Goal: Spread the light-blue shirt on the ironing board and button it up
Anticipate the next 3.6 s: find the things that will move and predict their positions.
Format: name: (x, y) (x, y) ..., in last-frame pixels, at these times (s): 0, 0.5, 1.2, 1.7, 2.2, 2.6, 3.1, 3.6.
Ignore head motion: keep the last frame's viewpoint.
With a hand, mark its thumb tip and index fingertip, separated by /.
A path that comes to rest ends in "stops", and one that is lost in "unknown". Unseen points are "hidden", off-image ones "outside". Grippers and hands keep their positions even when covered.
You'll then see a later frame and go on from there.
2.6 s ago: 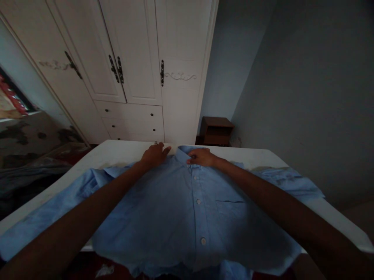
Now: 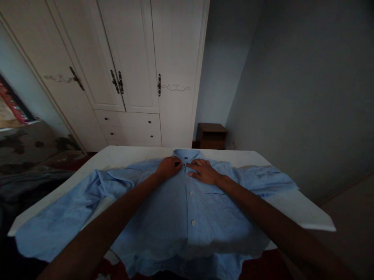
light-blue button-up shirt: (189, 202) (189, 204) (188, 205) (190, 208) (190, 211) (190, 210) (190, 213) (188, 209)
left hand: (182, 163)/(181, 165) (182, 173)/(187, 165) (182, 165)/(186, 166) (184, 169)/(188, 167) (187, 174)/(188, 167) (187, 178)/(186, 166) (185, 175)/(184, 163) (153, 161)/(146, 159)
right hand: (189, 175)/(186, 166) (189, 176)/(186, 167) (188, 191)/(195, 189) (193, 190)/(193, 188) (190, 199)/(191, 192) (200, 238)/(199, 227) (203, 241)/(202, 241) (225, 164)/(227, 158)

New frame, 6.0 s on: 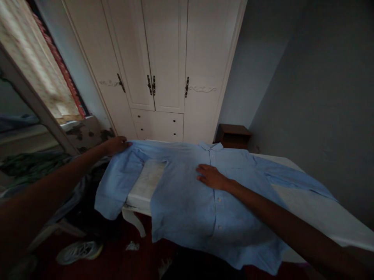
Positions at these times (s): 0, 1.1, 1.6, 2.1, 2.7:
light-blue button-up shirt: (215, 198) hidden (220, 191) (214, 183) (216, 183)
right hand: (199, 178)/(196, 170) (199, 179)/(198, 170) (187, 164)/(185, 160) (150, 159)/(149, 149) (160, 138)/(160, 141)

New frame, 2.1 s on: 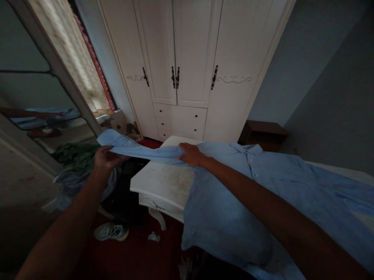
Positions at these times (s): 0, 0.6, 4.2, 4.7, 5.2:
light-blue button-up shirt: (260, 196) (267, 197) (258, 209) (258, 210) (262, 206)
left hand: (117, 147)/(114, 148) (119, 158)/(120, 144) (193, 170)/(196, 164) (176, 164)/(178, 161) (186, 162)/(182, 162)
right hand: (179, 158)/(177, 146) (192, 134)/(191, 138) (365, 205)/(351, 196) outside outside

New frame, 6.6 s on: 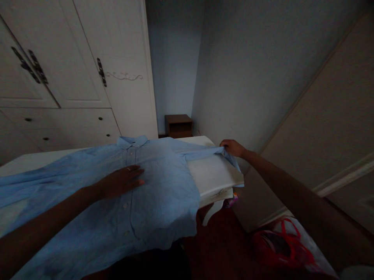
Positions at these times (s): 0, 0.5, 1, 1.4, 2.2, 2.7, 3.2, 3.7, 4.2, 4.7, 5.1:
light-blue button-up shirt: (129, 202) (130, 197) (127, 191) (127, 192) (131, 170) (128, 173) (128, 176) (127, 175) (134, 163) (137, 171) (133, 178)
left hand: (142, 182)/(143, 171) (168, 147)/(164, 144) (145, 146)/(140, 142) (142, 145)/(136, 142) (212, 148)/(211, 144) (200, 147)/(198, 145) (195, 145)/(193, 148) (190, 140)/(189, 142) (233, 145)/(229, 130) (205, 142)/(204, 146) (195, 152)/(195, 155)
right hand: (226, 148)/(221, 150) (233, 163)/(225, 155) (218, 157)/(216, 159) (228, 134)/(230, 139) (246, 141)/(241, 141) (253, 145)/(257, 142) (257, 134)/(259, 132) (269, 127)/(264, 128) (247, 126)/(244, 123) (222, 145)/(219, 137) (198, 181)/(200, 156)

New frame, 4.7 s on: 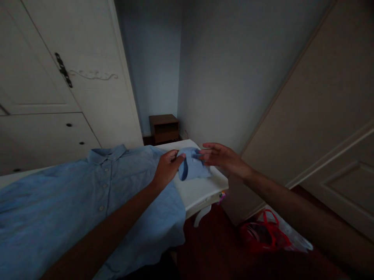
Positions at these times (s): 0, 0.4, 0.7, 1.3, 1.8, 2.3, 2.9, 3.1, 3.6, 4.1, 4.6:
light-blue button-up shirt: (105, 202) (102, 209) stops
left hand: (187, 155)/(186, 158) (177, 166)/(178, 167) (175, 170)/(173, 174) (172, 178)/(174, 180) (172, 181)/(174, 182) (172, 184)/(176, 183) (172, 182)/(174, 182) (172, 184)/(174, 183) (173, 185)/(176, 186) (172, 185)/(176, 184) (174, 188)/(177, 184)
right hand: (204, 158)/(201, 147) (182, 197)/(183, 169) (194, 185)/(185, 178) (180, 185)/(174, 181) (176, 186)/(173, 184) (175, 186)/(175, 184) (176, 184)/(173, 184) (175, 183)/(176, 184) (175, 187)/(176, 186) (176, 185)/(174, 180) (178, 185)/(177, 182)

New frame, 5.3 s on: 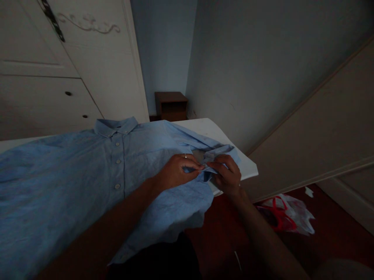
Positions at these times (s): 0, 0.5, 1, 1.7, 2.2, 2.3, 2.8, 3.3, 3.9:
left hand: (203, 172)/(205, 171) (202, 169)/(206, 167) (203, 169)/(208, 168) (202, 165)/(205, 162) (202, 162)/(202, 160) (202, 163)/(203, 161) (205, 165)/(207, 166) (208, 169)/(211, 169) (209, 168)/(212, 169)
right hand: (213, 168)/(206, 164) (213, 168)/(207, 163) (213, 170)/(209, 165) (210, 166)/(206, 161) (202, 166)/(203, 160) (203, 164)/(204, 161) (209, 166)/(208, 161) (213, 168)/(213, 164) (214, 164)/(213, 162)

